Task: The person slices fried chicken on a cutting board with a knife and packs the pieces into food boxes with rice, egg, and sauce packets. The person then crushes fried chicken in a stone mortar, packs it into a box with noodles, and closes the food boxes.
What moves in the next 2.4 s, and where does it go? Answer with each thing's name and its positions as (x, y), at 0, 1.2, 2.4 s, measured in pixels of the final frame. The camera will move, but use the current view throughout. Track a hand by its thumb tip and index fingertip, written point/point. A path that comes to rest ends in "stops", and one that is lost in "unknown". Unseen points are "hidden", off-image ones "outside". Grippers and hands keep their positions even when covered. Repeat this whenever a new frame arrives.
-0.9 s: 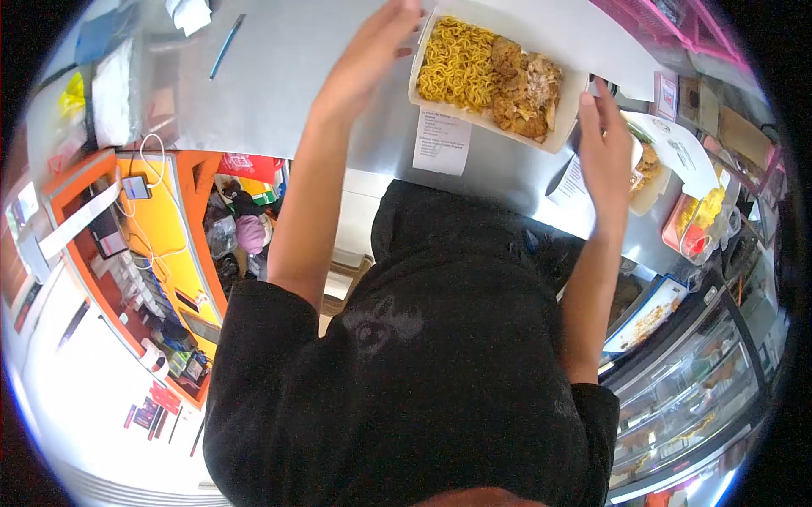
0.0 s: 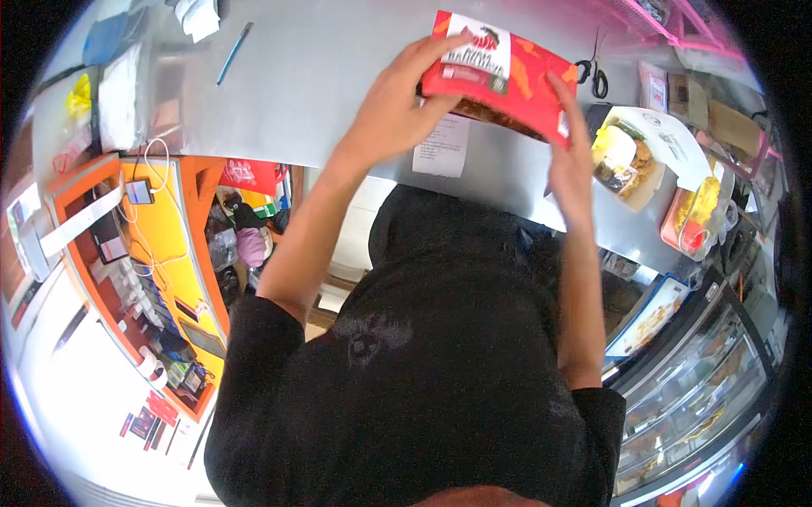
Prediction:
red food box with noodles and chicken: (501, 76) (500, 76) (484, 95)
left hand: (451, 97)/(469, 48) (437, 103)/(461, 58) (363, 81)/(331, 33)
right hand: (541, 124)/(551, 75) (520, 137)/(507, 93) (544, 199)/(542, 176)

